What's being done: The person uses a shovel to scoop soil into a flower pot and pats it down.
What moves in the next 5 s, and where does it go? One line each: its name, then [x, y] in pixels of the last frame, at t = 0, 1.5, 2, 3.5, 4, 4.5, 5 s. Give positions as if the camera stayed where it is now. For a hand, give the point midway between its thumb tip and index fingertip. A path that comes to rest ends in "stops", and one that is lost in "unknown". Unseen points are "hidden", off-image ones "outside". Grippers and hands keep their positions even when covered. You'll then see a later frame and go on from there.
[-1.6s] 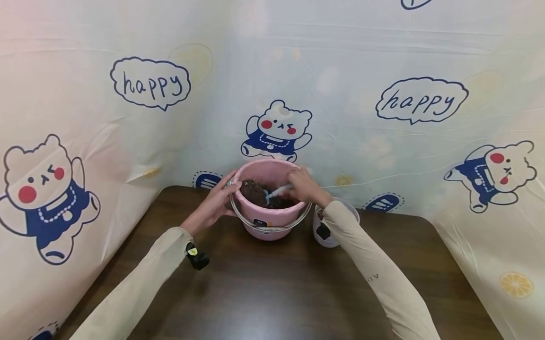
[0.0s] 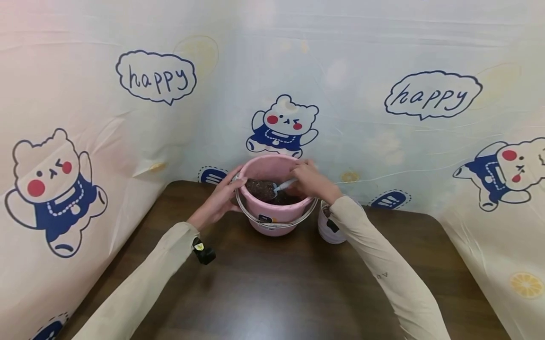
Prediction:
small blue shovel: [277, 189] [290, 175] [299, 173] [336, 178] [348, 185] [359, 194] [363, 203]
right hand: [277, 188] [296, 176] [307, 174] [346, 181] [357, 189] [368, 197] [371, 202]

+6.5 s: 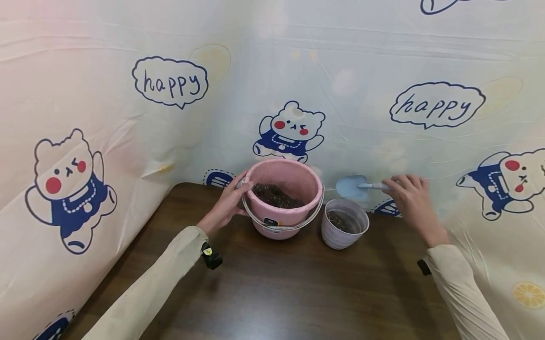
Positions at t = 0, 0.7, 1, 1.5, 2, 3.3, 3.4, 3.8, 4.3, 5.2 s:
small blue shovel: [366, 187] [344, 172] [326, 173] [313, 176] [308, 175] [285, 184] [284, 187] [283, 193] [279, 194] [278, 197]
right hand: [377, 187] [355, 173] [337, 171] [324, 173] [318, 170] [278, 181] [280, 181] [280, 186] stops

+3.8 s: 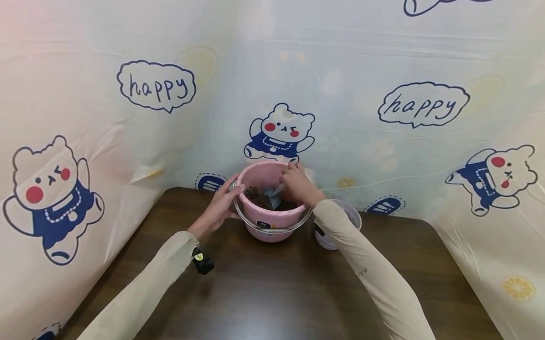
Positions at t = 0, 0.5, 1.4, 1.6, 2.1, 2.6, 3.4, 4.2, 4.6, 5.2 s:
small blue shovel: [275, 195] [272, 196] [271, 199] [270, 199] [272, 198] [273, 194] [283, 186] [298, 185] [307, 183] [318, 182]
right hand: [273, 188] [272, 190] [272, 190] [270, 190] [272, 191] [277, 190] [289, 184] [305, 185] [314, 183] [327, 184]

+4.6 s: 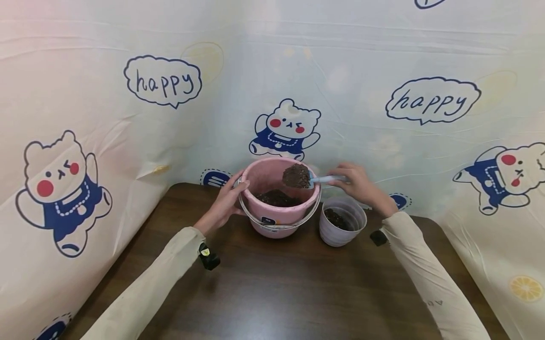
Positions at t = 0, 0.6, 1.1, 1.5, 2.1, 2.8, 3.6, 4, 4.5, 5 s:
small blue shovel: [312, 179] [324, 179] [336, 180] [349, 186] [359, 194] [365, 206] [369, 200] [365, 196] [349, 179] [325, 178]
right hand: [319, 180] [332, 181] [347, 183] [360, 190] [370, 198] [375, 208] [383, 197] [378, 195] [362, 183] [337, 178]

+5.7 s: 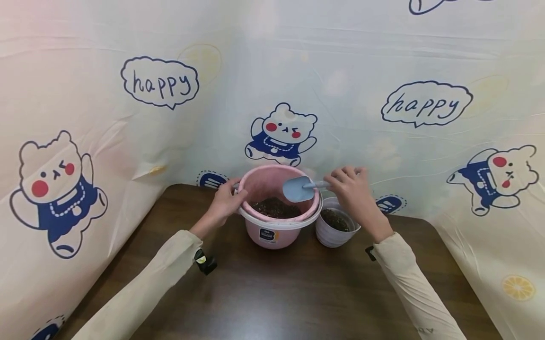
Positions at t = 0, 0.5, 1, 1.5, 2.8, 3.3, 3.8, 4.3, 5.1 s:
small blue shovel: [310, 186] [307, 193] [304, 191] [301, 189] [284, 210] [281, 211] [277, 208] [276, 210] [282, 200]
right hand: [318, 185] [314, 191] [309, 187] [306, 183] [284, 205] [283, 206] [278, 205] [278, 205] [284, 199]

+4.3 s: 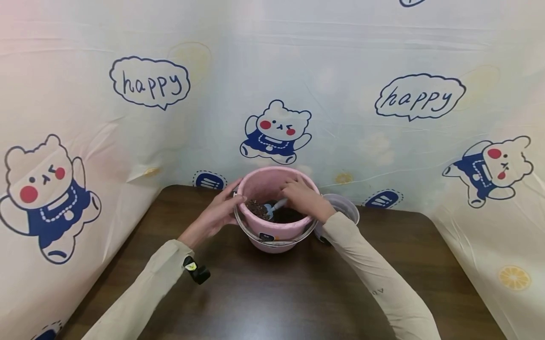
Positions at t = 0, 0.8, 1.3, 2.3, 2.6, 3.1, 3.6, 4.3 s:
small blue shovel: [272, 209] [277, 198] [280, 194] [299, 189] [306, 190] [324, 178] [342, 183] [357, 194]
right hand: [274, 204] [280, 197] [284, 193] [306, 192] [313, 192] [333, 181] [352, 187] [365, 198]

